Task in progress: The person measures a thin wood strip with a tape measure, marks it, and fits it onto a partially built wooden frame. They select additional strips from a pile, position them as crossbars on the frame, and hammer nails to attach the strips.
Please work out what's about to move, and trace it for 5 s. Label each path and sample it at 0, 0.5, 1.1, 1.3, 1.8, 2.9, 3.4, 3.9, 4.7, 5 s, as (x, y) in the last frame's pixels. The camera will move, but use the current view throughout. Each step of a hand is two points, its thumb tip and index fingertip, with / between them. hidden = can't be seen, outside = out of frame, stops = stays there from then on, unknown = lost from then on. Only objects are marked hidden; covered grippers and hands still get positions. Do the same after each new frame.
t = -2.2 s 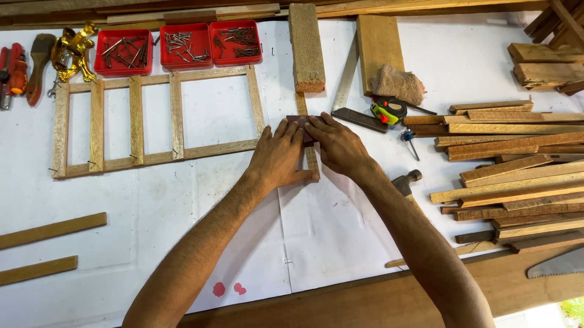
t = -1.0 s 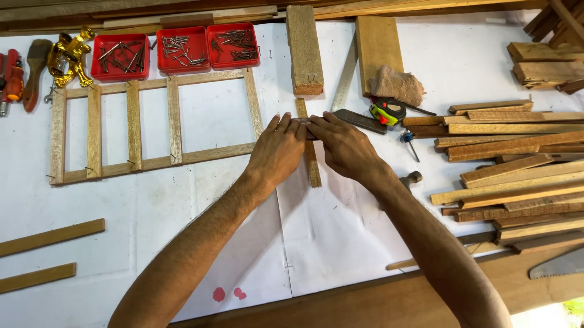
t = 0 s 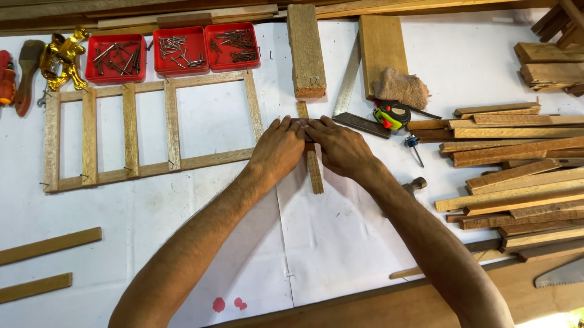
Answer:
reddish-brown folded sandpaper: (306, 130) (313, 166) (307, 130) (309, 132) (311, 165) (367, 143) (404, 151) (395, 152) (405, 170) (405, 170)
left hand: (294, 144)/(296, 131) (299, 183)/(304, 164) (293, 143)/(295, 131) (297, 144)/(300, 126) (307, 182)/(302, 164) (353, 136)/(343, 132) (386, 160)/(388, 162) (382, 183)/(389, 163) (219, 182)/(213, 159) (167, 185)/(153, 161)
right hand: (326, 145)/(306, 129) (335, 183)/(316, 166) (327, 142)/(305, 129) (332, 143)/(309, 125) (329, 180)/(311, 164) (395, 145)/(387, 134) (419, 162)/(412, 155) (405, 165)/(410, 165) (249, 181)/(253, 168) (227, 181)/(227, 163)

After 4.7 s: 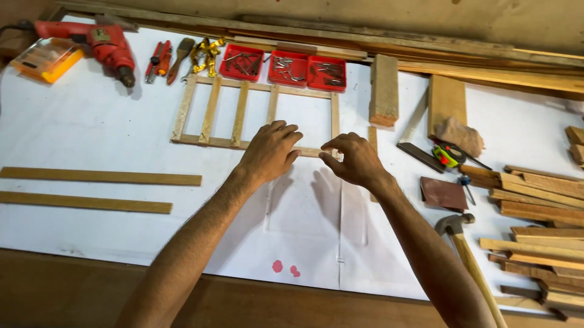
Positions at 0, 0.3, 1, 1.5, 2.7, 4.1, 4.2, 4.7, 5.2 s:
short thin wood strip: (373, 159) (373, 159) (373, 159) (373, 159) (367, 156) (314, 140) (315, 145) stops
ladder-like wooden frame: (257, 117) (255, 117) (259, 127) (270, 143) (262, 151) (266, 141) stops
left hand: (298, 153)/(299, 135) (254, 150)/(250, 131) (255, 158)/(250, 150) (261, 175)/(261, 164) (349, 168)/(352, 153) (309, 142)/(308, 119) (305, 162)/(306, 125) (308, 172)/(311, 139) (309, 169)/(312, 139)
right hand: (321, 157)/(325, 150) (299, 158)/(301, 146) (293, 159)/(292, 152) (301, 180)/(300, 170) (363, 171)/(378, 173) (312, 144)/(312, 144) (314, 149)/(315, 150) (316, 151)/(324, 147) (316, 148)/(323, 145)

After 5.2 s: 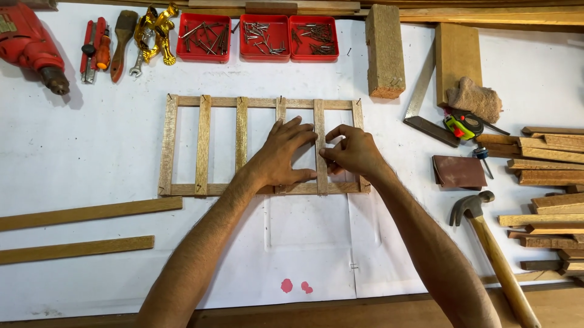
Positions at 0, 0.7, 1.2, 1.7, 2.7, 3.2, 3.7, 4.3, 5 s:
short thin wood strip: (320, 147) (320, 146) (322, 148) (308, 155) stops
green and black tape measure: (464, 126) (464, 126) (464, 126) (464, 126) (458, 122) (474, 143) (389, 154) (358, 124) (344, 116)
left hand: (317, 178)/(315, 136) (316, 179)/(313, 135) (317, 180)/(315, 136) (350, 151)/(346, 133) (446, 125)/(447, 107) (472, 146)/(473, 124) (354, 166)/(336, 145) (285, 122)/(281, 115) (278, 106)/(275, 105)
right hand: (322, 151)/(329, 143) (322, 151)/(328, 144) (324, 154)/(331, 146) (371, 169)/(369, 159) (458, 136)/(487, 114) (464, 168)/(514, 116) (368, 202)/(378, 149) (342, 138)/(342, 122) (328, 122)/(327, 106)

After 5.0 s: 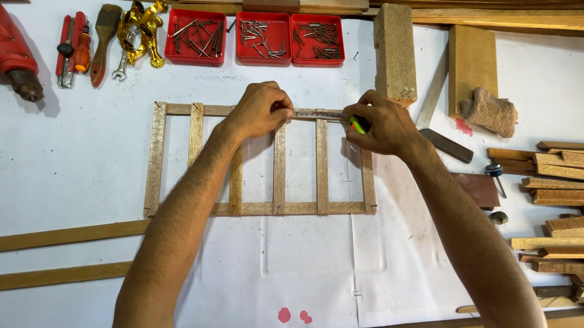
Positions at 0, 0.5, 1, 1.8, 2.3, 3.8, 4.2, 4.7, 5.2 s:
short thin wood strip: (322, 164) (322, 164) (322, 164) (322, 164) (322, 164) (319, 161) (319, 164) (319, 184) (319, 184)
green and black tape measure: (361, 123) (393, 119) (460, 167) (486, 172) (487, 207) stops
left hand: (293, 114)/(289, 113) (314, 107)/(308, 107) (451, 185)/(462, 164) (458, 188)/(465, 163) (352, 200)/(348, 173) (309, 222)/(306, 169) (309, 204)/(305, 169) (285, 112)/(281, 102) (292, 84)/(292, 76)
right hand: (347, 133)/(345, 115) (377, 139)/(394, 98) (467, 195)/(502, 163) (485, 178)/(501, 163) (384, 209)/(393, 184) (315, 207)/(319, 169) (317, 201)/(323, 168) (328, 132)/(335, 123) (332, 104)/(337, 98)

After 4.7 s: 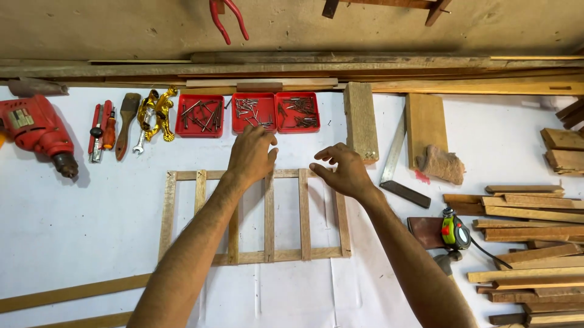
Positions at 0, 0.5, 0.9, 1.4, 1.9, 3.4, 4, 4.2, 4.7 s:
small metal nail: hidden hidden hidden hidden (311, 105) (324, 156) (392, 318) outside (355, 231)
left hand: (275, 152)/(272, 144) (281, 129)/(281, 123) (280, 115)/(280, 109) (280, 115)/(277, 103) (305, 110)/(301, 102) (322, 151)/(319, 146) outside/(394, 319) outside (354, 230)/(355, 228)
right hand: (312, 167)/(318, 159) (315, 144)/(320, 138) (303, 118)/(307, 114) (307, 117)/(310, 115) (327, 99)/(317, 100) (341, 157)/(333, 144) outside/(399, 280) outside/(417, 317) (407, 236)/(393, 218)

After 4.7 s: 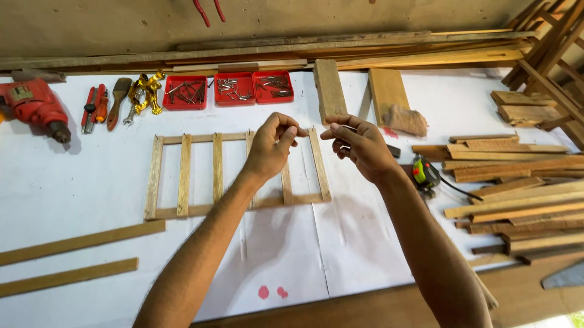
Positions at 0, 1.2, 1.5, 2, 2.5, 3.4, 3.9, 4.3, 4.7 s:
green and black tape measure: (424, 173) (424, 173) (424, 173) (413, 168) (398, 166) stops
claw hammer with wooden handle: (461, 255) (461, 255) (461, 255) (461, 255) (396, 223) (358, 159) (325, 152) (322, 151) (318, 152)
small metal nail: (297, 129) (303, 93) (323, 102) (397, 143) (404, 158) (264, 110) (254, 119) (255, 124) (256, 125)
left hand: (296, 127)/(298, 128) (301, 94)/(302, 93) (322, 98)/(322, 101) (398, 143)/(396, 143) (401, 160)/(402, 156) (264, 112)/(265, 107) (253, 120)/(255, 120) (256, 125)/(256, 125) (257, 126)/(256, 126)
right hand: (334, 125)/(327, 121) (325, 101)/(317, 99) (354, 112)/(344, 109) (414, 183)/(424, 175) (401, 208)/(410, 206) (322, 134)/(322, 137) (287, 118)/(286, 120) (283, 119)/(282, 119) (278, 119)/(279, 120)

